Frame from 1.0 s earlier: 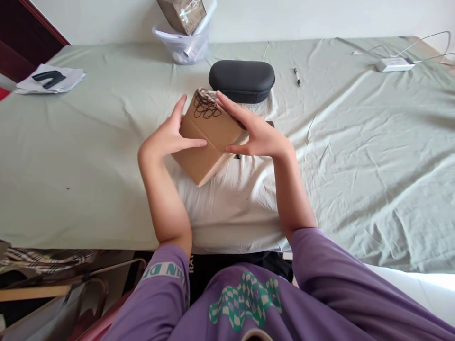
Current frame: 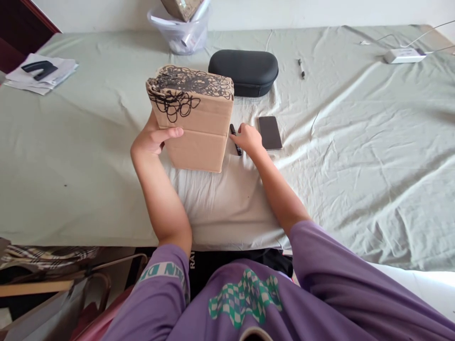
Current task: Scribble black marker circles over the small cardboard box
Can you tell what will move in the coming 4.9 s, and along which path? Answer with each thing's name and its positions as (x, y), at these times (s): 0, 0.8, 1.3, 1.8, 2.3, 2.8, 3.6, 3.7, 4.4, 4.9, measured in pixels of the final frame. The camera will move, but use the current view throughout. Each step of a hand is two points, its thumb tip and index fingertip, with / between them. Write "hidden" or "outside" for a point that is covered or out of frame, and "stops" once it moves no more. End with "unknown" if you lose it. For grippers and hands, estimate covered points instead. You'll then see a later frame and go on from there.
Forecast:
small scribbled cardboard box: (193, 119) (211, 115) (214, 116) (224, 133) (224, 133) (224, 131) (216, 123) (211, 116) (198, 110) (198, 110)
black marker: (235, 139) (258, 121) (279, 104) (265, 124) (263, 121) (284, 117) (278, 115) (278, 107) (241, 130) (242, 131)
left hand: (186, 132)/(178, 95) (203, 132)/(192, 89) (206, 132)/(190, 84) (221, 136)/(219, 111) (222, 135)/(218, 109) (216, 135)/(211, 103) (208, 133)/(194, 89) (205, 134)/(182, 82) (187, 129)/(145, 79) (170, 99)/(122, 16)

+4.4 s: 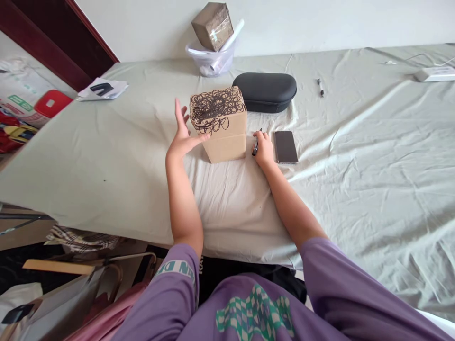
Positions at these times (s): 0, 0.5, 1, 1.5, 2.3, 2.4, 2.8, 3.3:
black marker: (257, 143) (258, 144) (286, 123) (303, 121) (282, 126) (284, 129) (285, 134) (276, 124)
black marker cap: hidden hidden (254, 113) (231, 113) (235, 132) (237, 130) (244, 128) (262, 115)
left hand: (208, 139)/(180, 98) (204, 117)/(181, 62) (225, 110)/(221, 104) (235, 121)/(228, 110) (246, 136)/(247, 127) (247, 134)/(248, 125) (248, 132)/(246, 133) (207, 130)/(180, 89)
right hand: (255, 147)/(252, 137) (257, 145)/(252, 139) (266, 111)/(273, 108) (294, 92)/(258, 101) (268, 101)/(241, 114) (267, 103)/(239, 116) (254, 110)/(233, 116) (261, 122)/(263, 117)

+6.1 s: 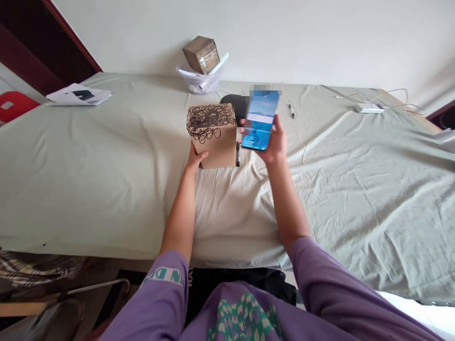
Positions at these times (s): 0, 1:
smartphone: (260, 119) (269, 150)
right hand: (273, 114)/(246, 120) (277, 145)/(278, 143)

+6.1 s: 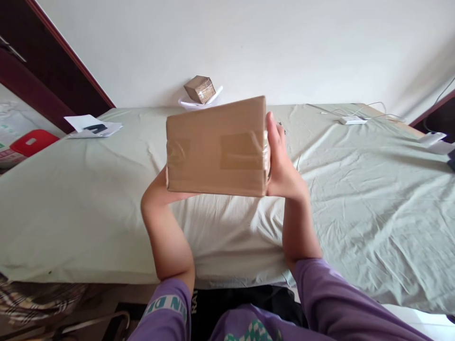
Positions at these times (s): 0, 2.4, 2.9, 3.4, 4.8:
small scribbled cardboard box: (218, 149) (255, 138) (269, 133) (213, 124) (210, 147)
left hand: (187, 168)/(183, 132) (215, 184)/(176, 133) (227, 167)/(205, 126) (219, 177)/(159, 111) (209, 168)/(178, 125)

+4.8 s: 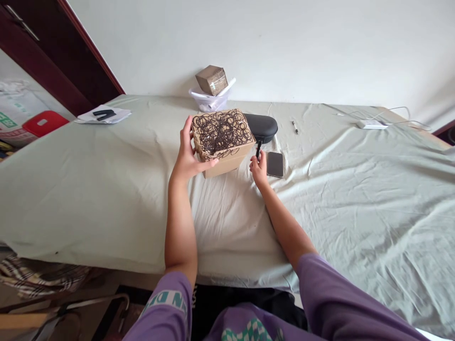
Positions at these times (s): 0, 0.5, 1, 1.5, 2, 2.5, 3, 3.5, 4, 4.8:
small scribbled cardboard box: (223, 142) (226, 147) (234, 171) (235, 169) (235, 169) (206, 155) (211, 157) (233, 163) stops
black marker: hidden (272, 147) (269, 164) (256, 183) (255, 178) (282, 158) (255, 163) (260, 172) (303, 177) (307, 156)
black marker cap: hidden (243, 170) (243, 170) (243, 170) (243, 170) (243, 170) (244, 154) (232, 155) (231, 163) (259, 156)
left hand: (220, 164)/(191, 115) (222, 166)/(198, 119) (227, 174)/(212, 135) (229, 177)/(218, 142) (227, 175)/(217, 144) (201, 169)/(184, 131) (203, 173)/(190, 136) (239, 160)/(239, 140) (225, 152)/(231, 130) (228, 168)/(213, 119)

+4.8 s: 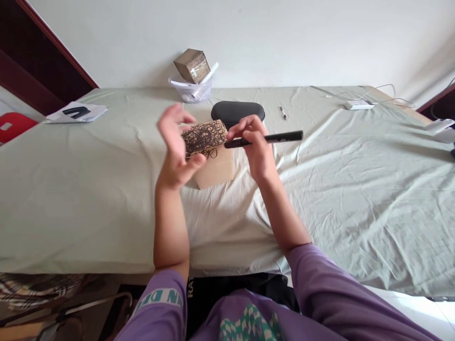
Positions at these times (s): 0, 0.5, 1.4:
black marker: (267, 138) (241, 142) hidden
smartphone: (261, 154) (261, 154) (248, 138)
left hand: (200, 160)/(181, 106) (197, 155)/(171, 118) (197, 157)/(176, 119)
right hand: (240, 128)/(242, 132) (238, 154)/(237, 142) (249, 140)/(249, 141)

